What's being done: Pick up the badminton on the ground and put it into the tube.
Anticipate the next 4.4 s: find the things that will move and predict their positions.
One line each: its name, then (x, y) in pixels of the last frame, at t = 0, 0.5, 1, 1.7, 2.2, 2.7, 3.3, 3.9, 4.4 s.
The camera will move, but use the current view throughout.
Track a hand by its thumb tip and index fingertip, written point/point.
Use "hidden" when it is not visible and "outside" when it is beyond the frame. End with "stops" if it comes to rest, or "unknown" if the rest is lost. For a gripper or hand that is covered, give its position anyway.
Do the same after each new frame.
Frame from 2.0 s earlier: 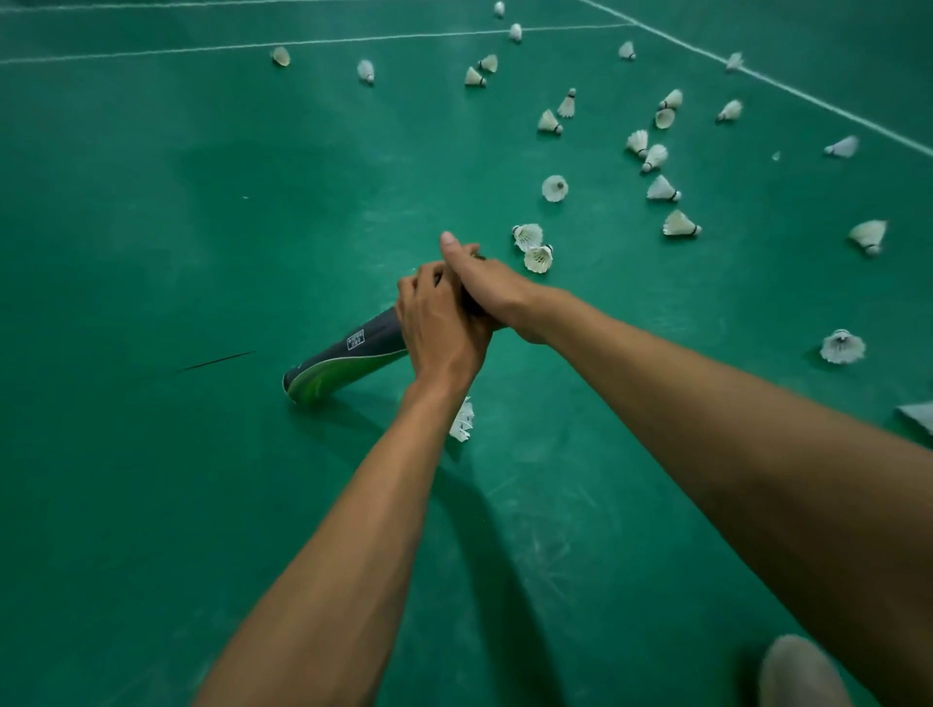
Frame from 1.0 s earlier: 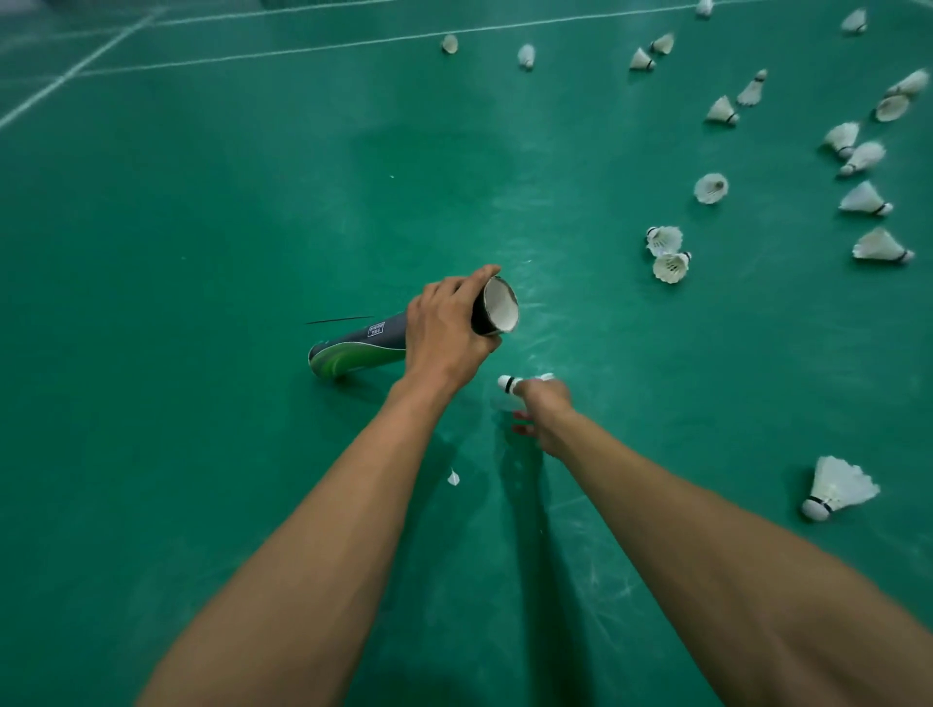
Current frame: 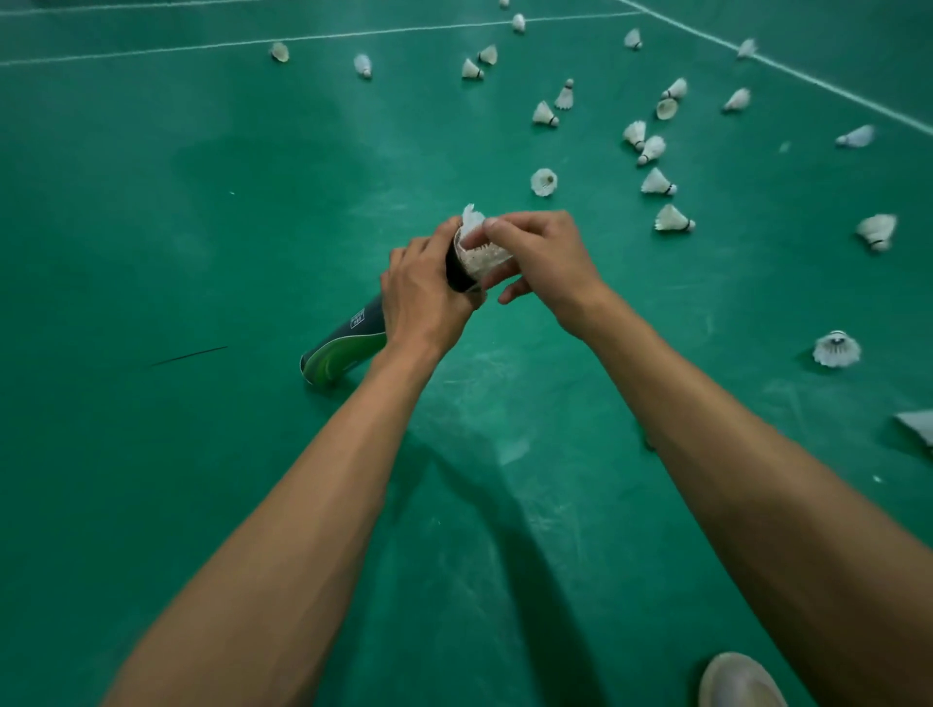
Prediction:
green and black shuttlecock tube: (382, 318) (350, 304) (340, 281) (325, 302) (348, 319) (502, 348) (525, 345) (392, 336) (362, 324)
white feather shuttlecock: (478, 245) (433, 240) (411, 199) hidden hidden hidden hidden hidden hidden
white feather shuttlecock: (666, 414) (666, 414) (666, 414) (666, 414) (666, 414) (666, 414) (667, 421) (533, 241) (447, 254)
left hand: (487, 289)/(455, 223) (450, 269)/(413, 203) (442, 247)/(396, 165) (429, 278)/(393, 205) (446, 298)/(430, 234) (601, 372)/(612, 303) (615, 377)/(635, 307) (489, 322)/(475, 255) (460, 291)/(427, 221)
right hand: (486, 235)/(471, 252) (410, 183)/(423, 225) (435, 169)/(434, 194) (376, 155)/(400, 242) (400, 234)/(402, 275) (662, 405)/(656, 397) (655, 441)/(680, 405) (553, 222)/(549, 245) (488, 193)/(464, 247)

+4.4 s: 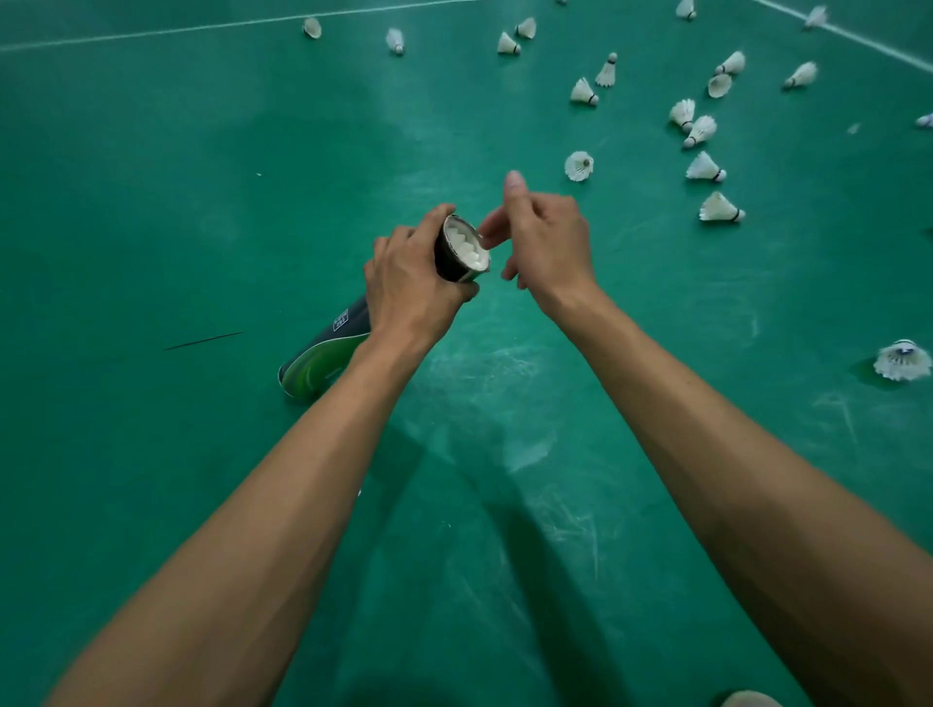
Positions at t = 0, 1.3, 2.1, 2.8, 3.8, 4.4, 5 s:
green and black shuttlecock tube: (373, 318) (503, 311) (615, 300) (763, 306) (920, 334) (917, 328) (918, 300)
left hand: (478, 285)/(445, 209) (612, 355)/(627, 260) (716, 327)/(734, 245) (869, 329)/(870, 232) outside outside outside
right hand: (511, 179)/(483, 238) (595, 351)/(587, 335) (807, 266)/(792, 262) (822, 294)/(806, 293) outside outside outside

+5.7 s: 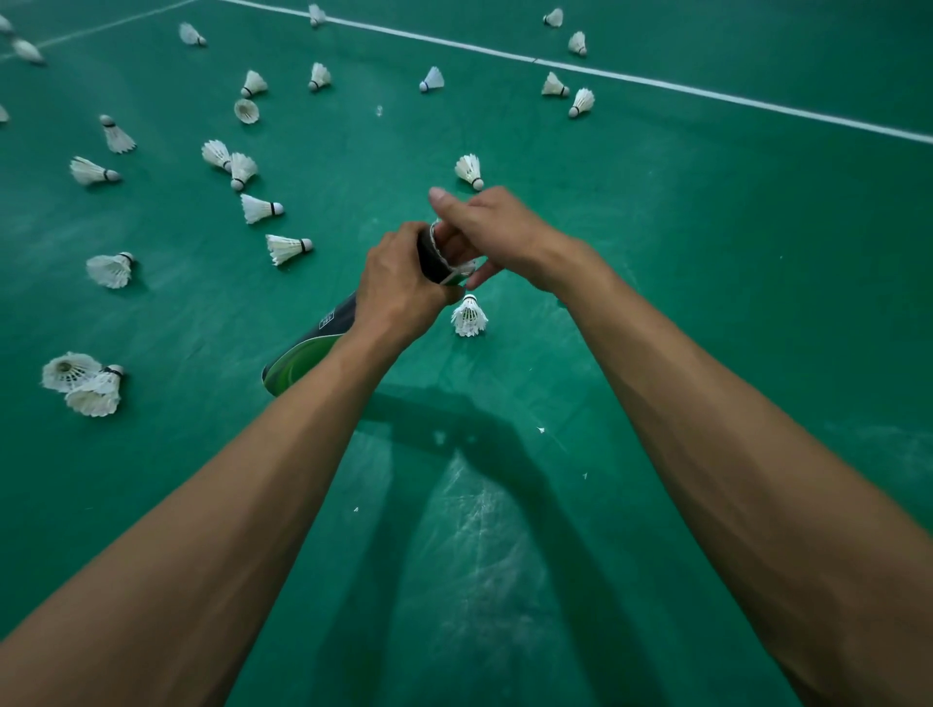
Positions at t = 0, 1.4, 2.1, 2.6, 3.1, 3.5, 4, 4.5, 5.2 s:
green and black shuttlecock tube: (359, 321) (317, 311) (307, 324) (318, 322) (323, 309) (317, 302) (293, 298) (297, 311) (312, 300)
white feather shuttlecock: (468, 316) (468, 316) (468, 316) (451, 297) (430, 252) (409, 223) hidden hidden hidden
left hand: (471, 289)/(435, 245) (431, 312)/(414, 267) (402, 327)/(389, 272) (410, 326)/(401, 275) (425, 293)/(402, 232) (422, 262)/(386, 195) (415, 255)/(397, 198) (410, 278)/(385, 211) (438, 281)/(405, 225)
right hand: (431, 196)/(440, 250) (394, 231)/(400, 271) (462, 352)/(467, 339) (458, 306)/(459, 295) (443, 238)/(442, 261) (459, 121)/(441, 172) (349, 179)/(355, 240) (346, 206)/(390, 267) (351, 191)/(366, 258)

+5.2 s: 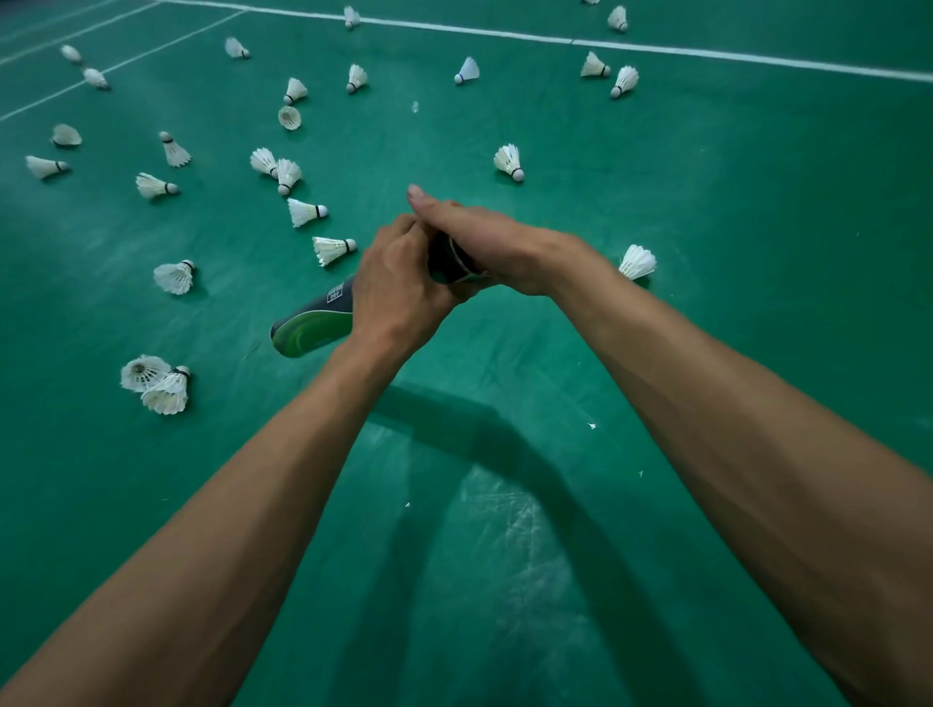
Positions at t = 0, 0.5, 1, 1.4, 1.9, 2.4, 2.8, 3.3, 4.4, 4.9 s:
green and black shuttlecock tube: (364, 300) (371, 305) (376, 309) (420, 309) (443, 303) (434, 303) (392, 314) (370, 331) (323, 343) (301, 258)
white feather shuttlecock: (636, 264) (636, 264) (636, 264) (636, 264) (636, 264) (583, 258) (499, 315) (557, 334) (447, 219) (324, 230)
right hand: (402, 190)/(415, 256) (386, 194)/(401, 260) (469, 209)/(464, 257) (595, 269)/(605, 273) (594, 291)/(632, 251) (567, 317)/(591, 259) (512, 287)/(517, 279) (498, 347)/(496, 309) (426, 161)/(446, 206) (314, 126)/(341, 172)

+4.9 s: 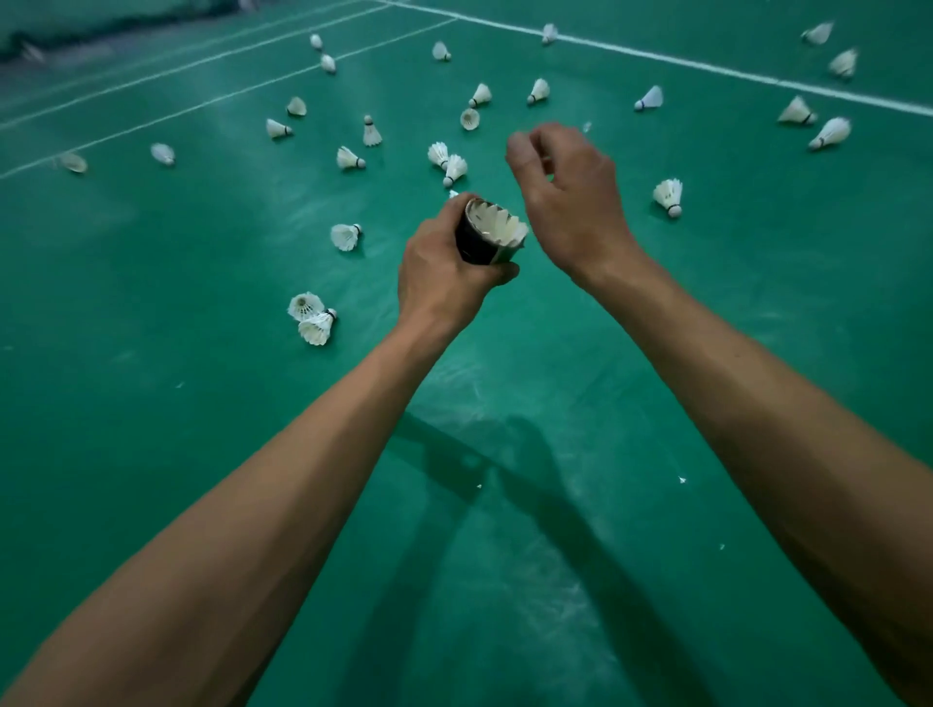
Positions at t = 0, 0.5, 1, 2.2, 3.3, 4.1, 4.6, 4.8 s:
green and black shuttlecock tube: (469, 245) (333, 293) (310, 263) (96, 367) (32, 365) (72, 300) (39, 328) (37, 328)
white feather shuttlecock: (306, 308) (306, 308) (306, 308) (306, 308) (42, 247) (59, 267) (68, 279) (72, 283)
left hand: (523, 270)/(486, 208) (439, 261)/(429, 198) (385, 230)/(365, 174) (182, 340)/(140, 296) (111, 334)/(48, 299) (116, 279)/(89, 241) (116, 302)/(52, 264) (117, 307)/(52, 265)
right hand: (519, 141)/(526, 182) (364, 218)/(380, 255) (314, 173)/(344, 226) (257, 327)/(228, 304) (60, 247)/(76, 250) (132, 287)/(122, 285) (86, 265)/(75, 286) (99, 234)/(74, 250)

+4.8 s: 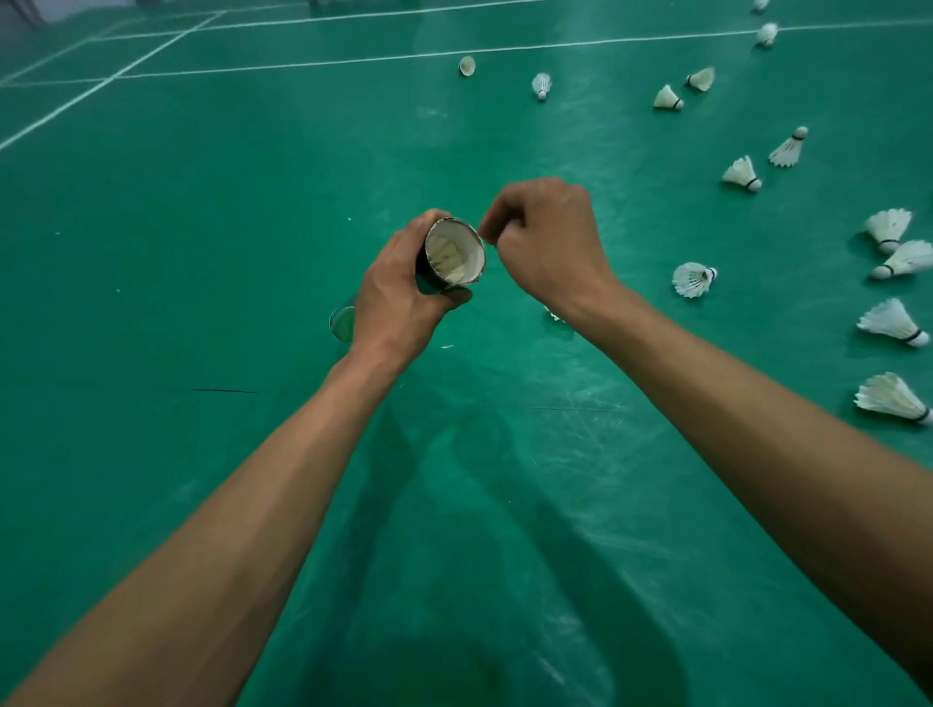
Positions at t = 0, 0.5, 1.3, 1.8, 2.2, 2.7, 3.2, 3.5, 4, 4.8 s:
green and black shuttlecock tube: (397, 289) (415, 314) (426, 311) (419, 306) (428, 305) (470, 259) (452, 290) (453, 293) (446, 293) (515, 302)
white feather shuttlecock: (450, 259) (481, 288) hidden hidden hidden hidden hidden hidden hidden hidden
white feather shuttlecock: (553, 313) (553, 313) (554, 293) (535, 277) (518, 251) (523, 217) hidden hidden hidden (600, 198)
left hand: (470, 302)/(444, 227) (491, 329)/(482, 256) (502, 339)/(499, 285) (492, 330)/(488, 273) (516, 303)/(497, 241) (520, 278)/(489, 204) (532, 291)/(506, 213) (537, 294)/(520, 218) (528, 290)/(519, 219) (567, 245)/(563, 182)
right hand: (517, 232)/(477, 230) (549, 344)/(545, 318) (557, 334)/(563, 314) (542, 291)/(550, 298) (517, 282)/(518, 275) (570, 236)/(525, 220) (542, 283)/(504, 274) (543, 282)/(513, 282) (537, 290)/(513, 291) (532, 227)/(562, 179)

